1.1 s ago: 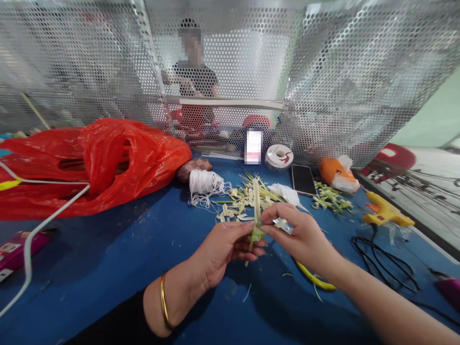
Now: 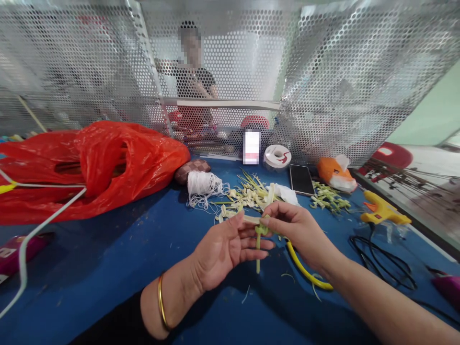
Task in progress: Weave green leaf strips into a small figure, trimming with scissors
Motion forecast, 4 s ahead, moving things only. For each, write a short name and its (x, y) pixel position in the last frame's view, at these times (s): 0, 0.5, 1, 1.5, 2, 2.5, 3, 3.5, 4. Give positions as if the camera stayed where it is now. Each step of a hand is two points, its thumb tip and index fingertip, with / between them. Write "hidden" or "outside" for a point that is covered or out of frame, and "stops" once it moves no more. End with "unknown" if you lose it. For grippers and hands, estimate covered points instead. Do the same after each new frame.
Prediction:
woven green leaf strip figure: (260, 229) (259, 233) (266, 254) (277, 280) (273, 277) (271, 279) (259, 249) (264, 247) (241, 217)
left hand: (251, 216)/(266, 226) (260, 227)/(260, 237) (271, 240)/(264, 256) (286, 270)/(282, 286) (283, 261)/(280, 275) (281, 256)/(280, 274) (263, 232)/(272, 243) (265, 238)/(274, 247) (239, 212)/(247, 213)
right hand: (261, 219)/(265, 222) (257, 223)/(258, 228) (267, 219)/(263, 217) (257, 226)/(264, 240) (259, 231)/(259, 242) (256, 248)/(252, 254) (261, 221)/(268, 237) (270, 208)/(267, 219) (241, 245)/(242, 250)

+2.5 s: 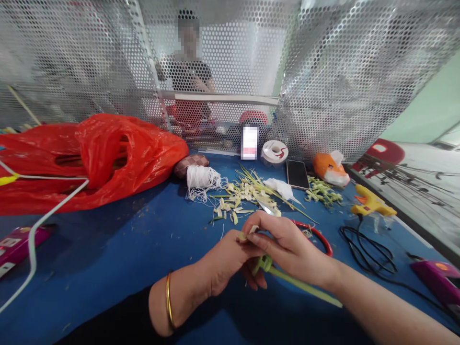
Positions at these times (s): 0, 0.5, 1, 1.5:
woven green leaf strip figure: (264, 262) (255, 236) (259, 235) (238, 208)
left hand: (275, 242)/(273, 259) (258, 222)/(266, 232) (260, 227)/(269, 235) (236, 204)/(244, 205)
right hand: (252, 234)/(248, 240) (256, 211)/(263, 226) (265, 199)/(262, 209) (238, 233)/(239, 238)

